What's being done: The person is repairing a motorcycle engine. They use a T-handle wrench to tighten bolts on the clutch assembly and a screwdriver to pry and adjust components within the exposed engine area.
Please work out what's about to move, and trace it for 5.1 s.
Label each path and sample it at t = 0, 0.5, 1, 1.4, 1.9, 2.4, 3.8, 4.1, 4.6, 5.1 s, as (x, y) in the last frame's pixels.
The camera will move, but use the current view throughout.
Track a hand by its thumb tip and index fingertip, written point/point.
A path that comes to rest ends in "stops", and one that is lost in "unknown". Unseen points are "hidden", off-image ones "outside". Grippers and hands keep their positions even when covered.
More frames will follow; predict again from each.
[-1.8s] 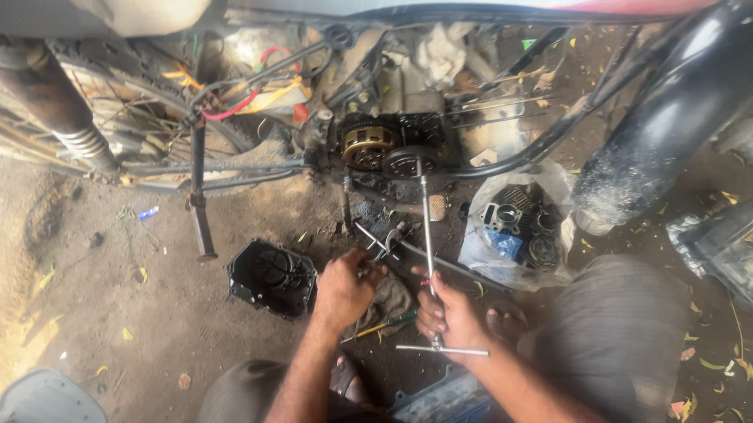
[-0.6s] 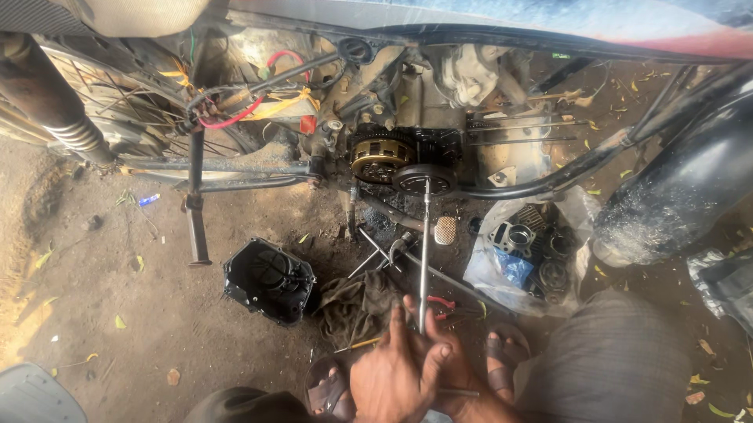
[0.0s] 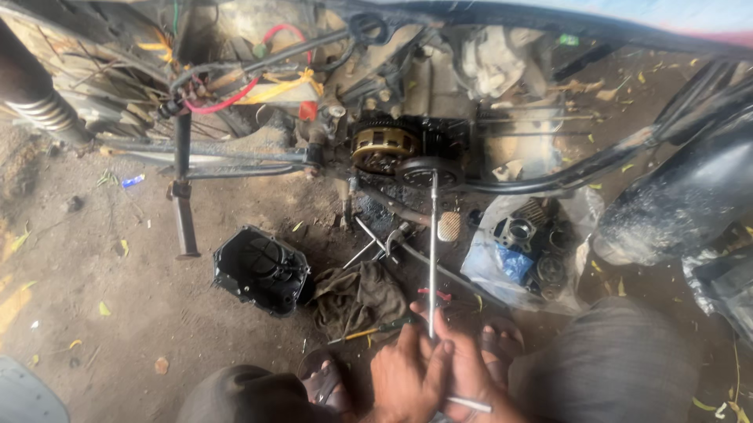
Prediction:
long silver T-handle wrench: (432, 294) (432, 289) (425, 294) (427, 288) (414, 286) (426, 291) (423, 305) (395, 311) hidden hidden
metal-handled claw hammer: (447, 274) (447, 274) (447, 274) (447, 274) (447, 274) (447, 274) (447, 274) (447, 274) (439, 277) (426, 273)
small metal driver bit: (435, 180) (432, 183) (430, 188) (429, 185) (443, 188) (449, 185) (417, 186) hidden hidden hidden
left hand: (447, 344)/(420, 337) (339, 272)/(350, 273) (392, 272)/(391, 269) (405, 369)/(397, 346) (401, 363)/(433, 367) (334, 391)/(356, 415) (416, 190)/(417, 195) (398, 211)/(405, 203) (409, 208)/(414, 202) (406, 206)/(417, 202)
right hand: (442, 321)/(419, 317) (433, 313)/(422, 313) (424, 325)/(412, 323) (423, 318)/(420, 319) (413, 307)/(407, 309) (414, 317)/(413, 319) (411, 326)/(417, 337) (398, 332)/(395, 323) (443, 289)/(449, 277) (427, 280)/(430, 271)

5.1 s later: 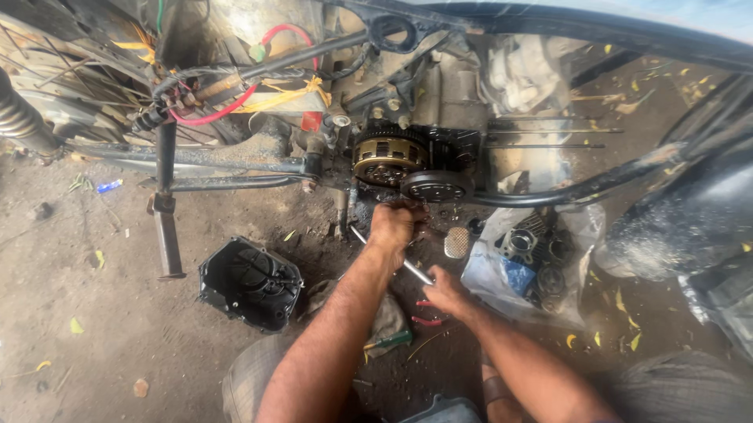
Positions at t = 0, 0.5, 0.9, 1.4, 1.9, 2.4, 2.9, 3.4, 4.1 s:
long silver T-handle wrench: hidden hidden hidden hidden hidden (356, 324) (355, 306) (428, 312) (445, 312)
metal-handled claw hammer: (428, 281) (526, 323) (530, 269) (526, 273) (482, 312) (436, 290) stops
left hand: (414, 214)/(425, 210) (418, 210)/(422, 203) (419, 208)/(419, 203) (418, 210)/(418, 203) (414, 204)/(406, 202) (291, 244)/(298, 229) (298, 256)/(298, 244) (348, 270)/(344, 259) (356, 270)/(353, 262)
right hand: (428, 288)/(431, 278) (503, 325)/(519, 309) (500, 280)/(525, 270) (493, 281)/(517, 262) (458, 319)/(468, 307) (366, 331)/(371, 329) (348, 313)/(346, 319) (435, 333)/(424, 357) (453, 329)/(435, 344)

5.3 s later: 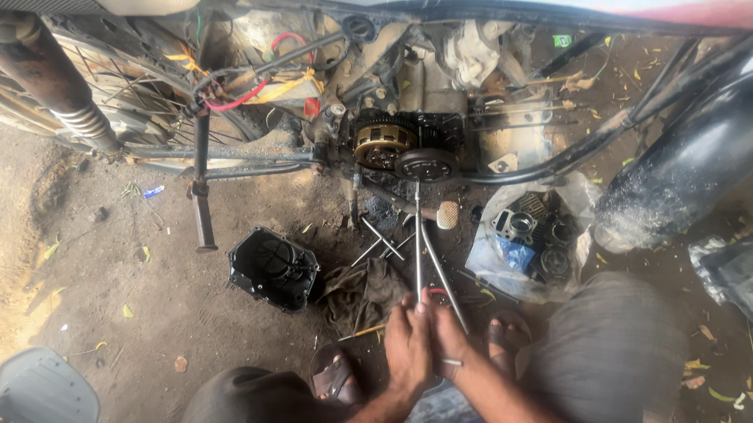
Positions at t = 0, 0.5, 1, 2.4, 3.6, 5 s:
long silver T-handle wrench: (419, 280) (425, 277) (423, 283) (423, 277) (410, 304) (423, 267)
left hand: (418, 303)/(410, 299) (417, 300)/(428, 296) (393, 272)/(400, 282) (378, 223)/(384, 217) (400, 212)/(399, 208) outside
right hand: (425, 293)/(409, 307) (431, 293)/(416, 303) (420, 303)/(412, 303) (417, 295)/(415, 305) (406, 315)/(413, 319) (412, 344)/(411, 336)

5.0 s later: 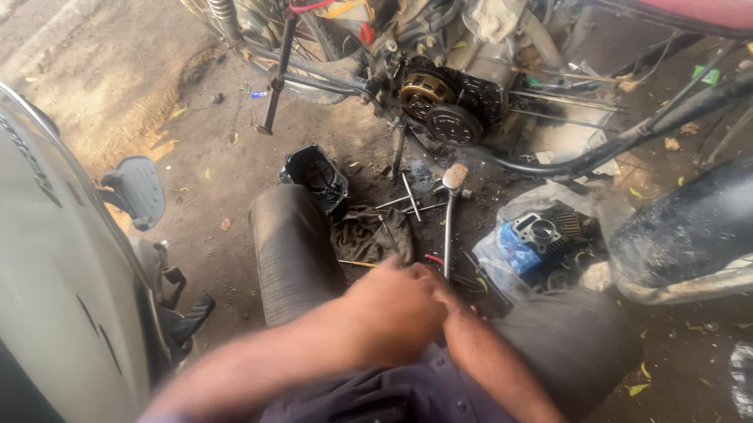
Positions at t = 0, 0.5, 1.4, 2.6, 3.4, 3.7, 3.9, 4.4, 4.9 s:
green-handled screwdriver with yellow shaft: (367, 264) (376, 265) (391, 266) (414, 270) (407, 244) (405, 242) (406, 241) (405, 243) (414, 200)
left hand: (428, 333)/(429, 317) (455, 295)/(440, 260) (253, 188)/(256, 189) (414, 225)/(419, 216) (385, 218)/(361, 196) (380, 217)/(357, 195) (385, 221)/(362, 198) (388, 222)/(366, 201) (420, 154)/(429, 150)
right hand: (399, 281)/(403, 278) (445, 269)/(449, 266) (414, 273)/(412, 266) (418, 266)/(412, 254) (408, 262)/(409, 258) (408, 264)/(410, 260) (410, 263)/(412, 259) (410, 264)/(411, 261) (408, 215)/(409, 208)

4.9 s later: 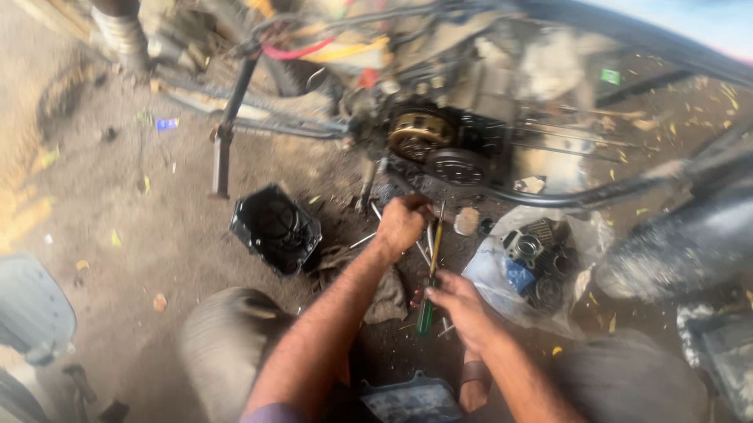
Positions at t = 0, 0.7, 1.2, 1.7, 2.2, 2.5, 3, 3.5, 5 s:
green-handled screwdriver with yellow shaft: (432, 273) (464, 255) (470, 253) (474, 252) (472, 254) (466, 252) (456, 279) (460, 255) (447, 255)
left hand: (425, 211)/(432, 203) (480, 199)/(487, 190) (492, 188)/(493, 183) (489, 192)/(496, 196) (496, 194)/(488, 201) (495, 181)/(496, 187) (462, 190)/(472, 192) (460, 202)/(467, 197) (471, 192)/(471, 194)
right hand: (426, 291)/(421, 278) (457, 278)/(448, 257) (466, 275)/(456, 258) (476, 275)/(458, 253) (456, 269)/(447, 256) (469, 272)/(454, 254) (445, 298)/(441, 293) (449, 272)/(440, 262) (437, 268)/(431, 266)

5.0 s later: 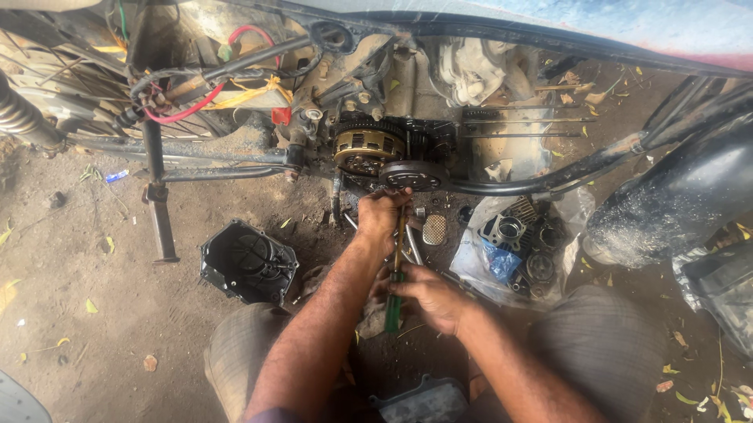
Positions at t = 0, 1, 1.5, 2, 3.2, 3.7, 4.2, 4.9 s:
green-handled screwdriver with yellow shaft: (398, 266) (425, 262) (422, 257) (415, 260) (421, 265) (419, 267) (424, 264) (418, 264)
left hand: (406, 192)/(408, 193) (411, 204)/(424, 199) (427, 187)/(429, 189) (433, 194)/(433, 200) (432, 187)/(431, 185) (421, 191)/(433, 192) (430, 200)/(431, 194) (433, 196)/(432, 195)
right hand: (389, 285)/(384, 282) (406, 282)/(406, 279) (422, 284)/(405, 265) (408, 282)/(404, 270) (399, 284)/(403, 281) (402, 281)/(400, 281) (417, 281)/(411, 274) (406, 285)/(405, 278)

